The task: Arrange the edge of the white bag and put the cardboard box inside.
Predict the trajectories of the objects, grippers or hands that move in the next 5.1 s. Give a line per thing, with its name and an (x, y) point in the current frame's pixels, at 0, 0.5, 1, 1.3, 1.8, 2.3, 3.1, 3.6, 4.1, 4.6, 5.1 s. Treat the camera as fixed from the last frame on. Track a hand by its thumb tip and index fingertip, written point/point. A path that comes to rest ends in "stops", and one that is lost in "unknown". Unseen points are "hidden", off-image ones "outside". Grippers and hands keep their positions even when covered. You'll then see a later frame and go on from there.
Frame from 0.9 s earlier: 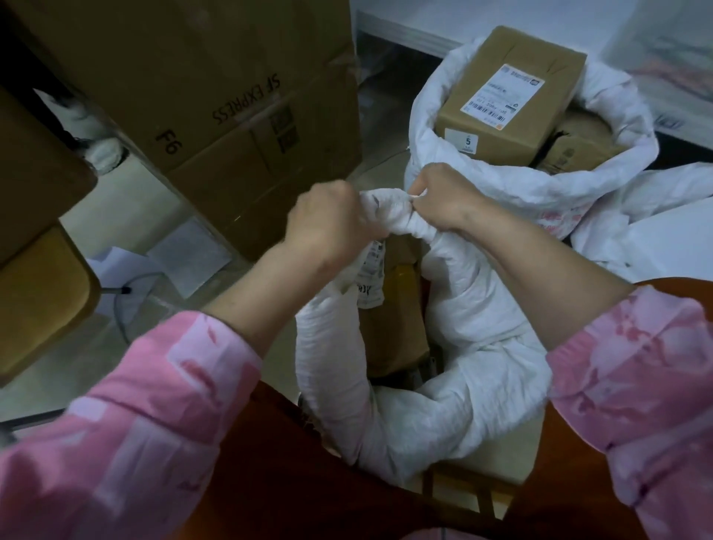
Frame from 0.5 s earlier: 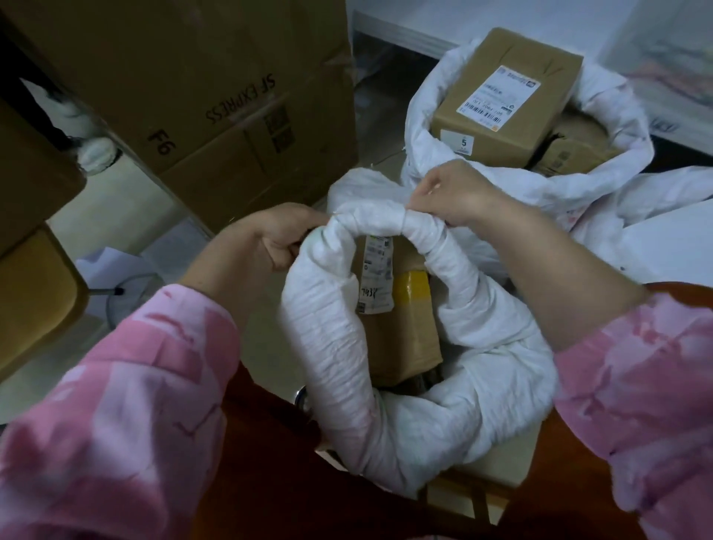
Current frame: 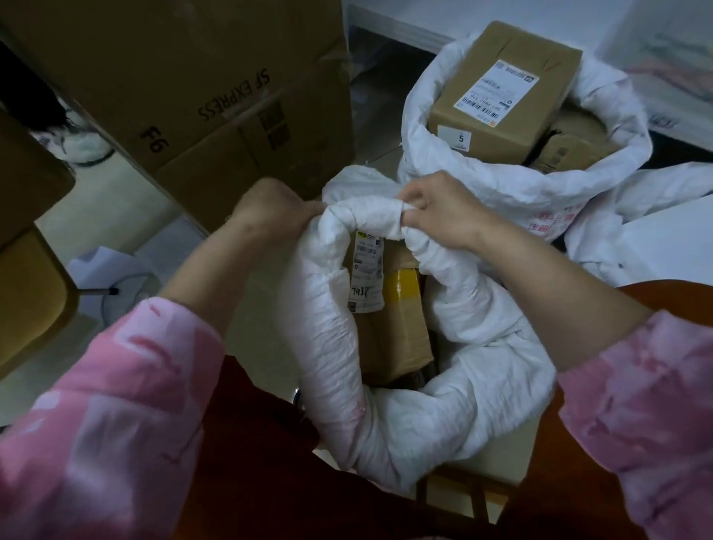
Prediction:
white woven sack with rolled rim: (410, 332) (418, 333) (414, 333) (404, 342) (410, 338) (389, 336) (372, 313) (374, 336) (379, 345) (394, 351) (399, 349)
left hand: (330, 201)/(312, 224) (268, 241)/(283, 242) (353, 233)/(330, 243) (287, 255)/(291, 257) (371, 200)/(357, 224) (331, 190)/(323, 214) (325, 275)/(311, 250) (379, 398)/(365, 349) (345, 343)/(356, 333) (383, 334)/(376, 317) (395, 347)/(394, 317)
right hand: (397, 215)/(392, 209) (429, 203)/(431, 206) (406, 195)/(419, 196) (415, 213)/(428, 215) (409, 198)/(420, 197) (401, 231)/(407, 236) (415, 183)/(418, 186) (433, 332)/(397, 319) (423, 312)/(409, 302) (448, 348)/(438, 333) (438, 322)/(416, 305)

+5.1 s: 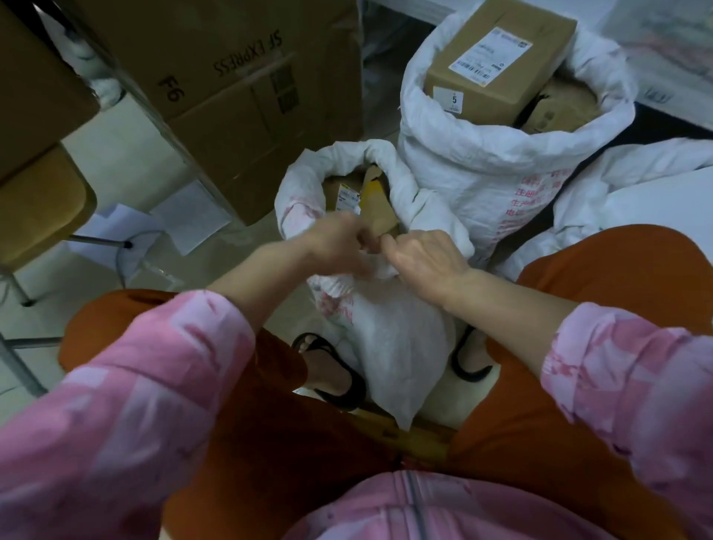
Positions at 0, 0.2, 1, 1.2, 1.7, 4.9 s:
white woven sack with rolled rim: (377, 278) (377, 279) (376, 271) (374, 275) (375, 268) (334, 246)
left hand: (372, 273)/(374, 250) (347, 281)/(360, 258) (344, 274)/(341, 269) (357, 262)/(356, 239) (345, 272)/(350, 261) (323, 205)/(286, 207)
right hand: (414, 256)/(396, 240) (414, 248)/(402, 259) (394, 254)/(393, 261) (399, 271)/(393, 275) (389, 276)/(394, 254) (359, 261)/(374, 266)

